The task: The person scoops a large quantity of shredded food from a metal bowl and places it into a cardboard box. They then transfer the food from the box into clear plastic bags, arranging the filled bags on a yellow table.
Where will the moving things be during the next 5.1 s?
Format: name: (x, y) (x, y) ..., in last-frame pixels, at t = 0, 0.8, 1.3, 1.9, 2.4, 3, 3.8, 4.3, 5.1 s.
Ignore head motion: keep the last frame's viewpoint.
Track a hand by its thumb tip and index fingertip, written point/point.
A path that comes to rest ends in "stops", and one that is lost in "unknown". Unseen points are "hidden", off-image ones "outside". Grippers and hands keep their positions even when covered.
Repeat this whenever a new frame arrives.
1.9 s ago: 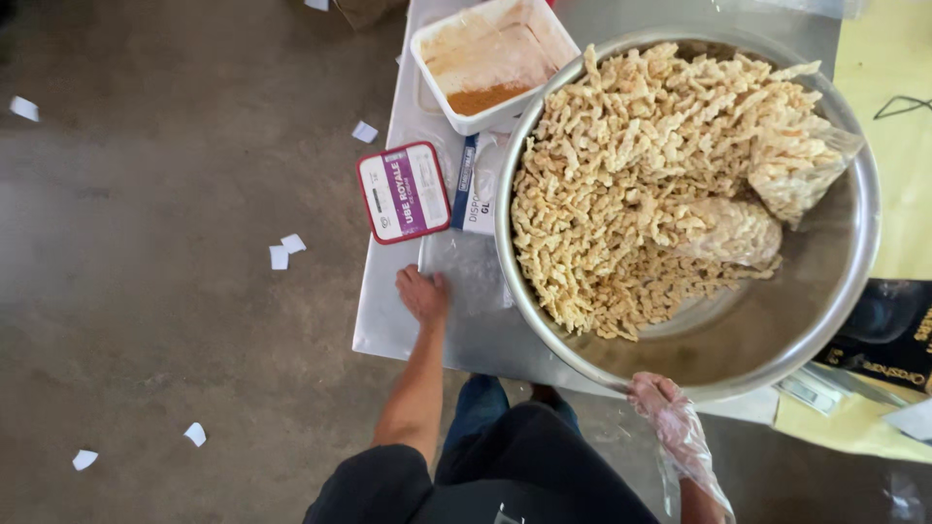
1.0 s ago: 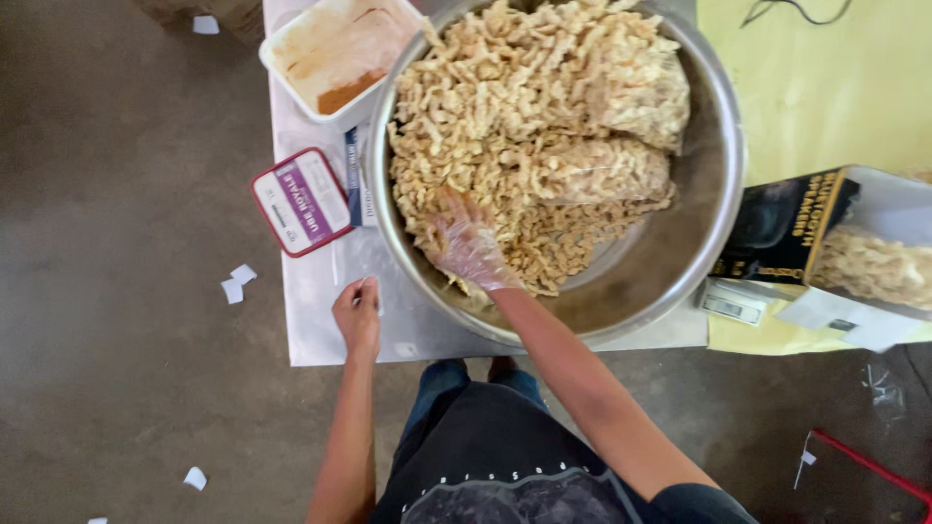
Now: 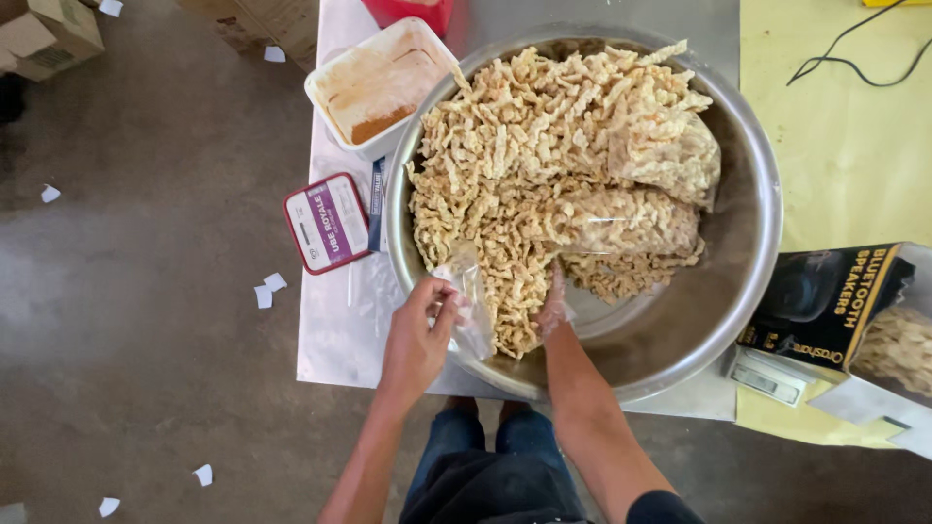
clear plastic bag: (466, 303) (509, 271) (535, 286) (507, 293) (474, 299) (427, 296) (515, 262) (463, 288) (418, 290)
left hand: (457, 299)/(451, 293) (492, 282)/(510, 266) (538, 316)/(526, 257) (495, 303)/(474, 252) (456, 319)/(442, 255) (413, 326)/(395, 264) (514, 311)/(473, 245) (456, 308)/(420, 238) (414, 328)/(399, 257)
right hand: (549, 263)/(529, 265) (646, 255)/(608, 223) (633, 266)/(606, 244) (590, 250)/(582, 249) (586, 268)/(563, 267) (543, 243)/(508, 228) (526, 264)/(514, 231) (578, 303)/(554, 320) (544, 254)/(520, 240)

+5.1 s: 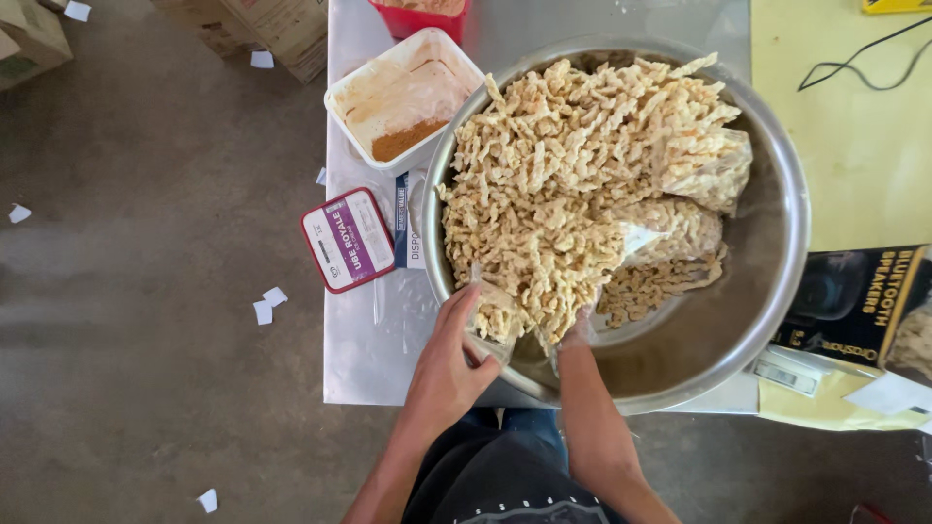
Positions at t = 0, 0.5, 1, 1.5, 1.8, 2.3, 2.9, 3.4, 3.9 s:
clear plastic bag: (494, 316) (581, 313) (588, 312) (548, 312) (529, 325) (507, 328) (566, 331) (545, 331) (518, 338)
left hand: (494, 357)/(474, 283) (567, 344)/(550, 270) (576, 349)/(554, 267) (519, 328)/(518, 280) (502, 360)/(497, 302) (494, 364)/(484, 305) (559, 363)/(537, 291) (532, 352)/(510, 291) (491, 378)/(487, 317)
right hand: (588, 269)/(558, 254) (731, 283)/(681, 245) (686, 304)/(664, 257) (656, 289)/(646, 278) (625, 298)/(607, 299) (599, 261)/(565, 248) (683, 317)/(646, 266) (652, 296)/(633, 267) (597, 283)/(578, 276)

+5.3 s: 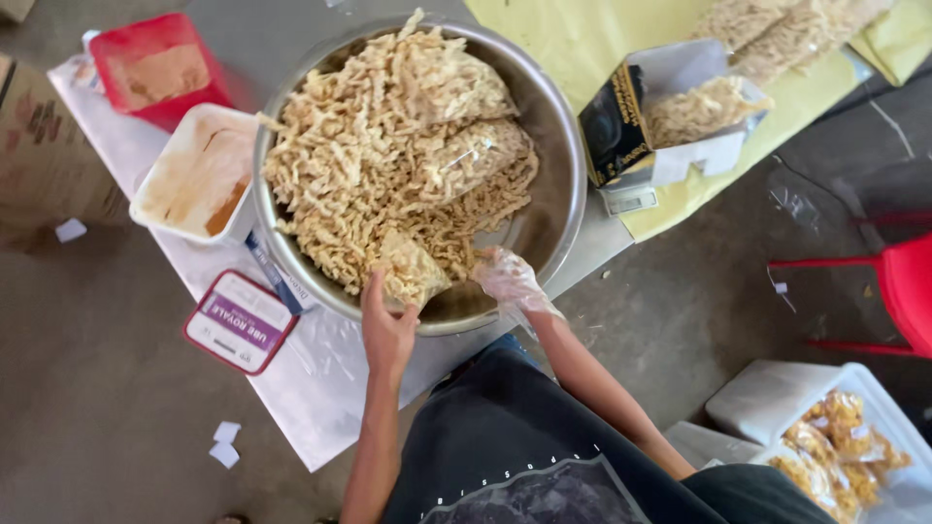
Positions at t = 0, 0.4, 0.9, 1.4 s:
clear plastic bag: (409, 272) (410, 274) (413, 269) (447, 252)
left hand: (413, 301)/(381, 266) (410, 301)/(381, 267) (415, 299)/(380, 272) (453, 281)/(412, 261)
right hand: (477, 272)/(478, 262) (494, 272)/(490, 268) (673, 136)/(670, 135) (705, 112)/(693, 89)

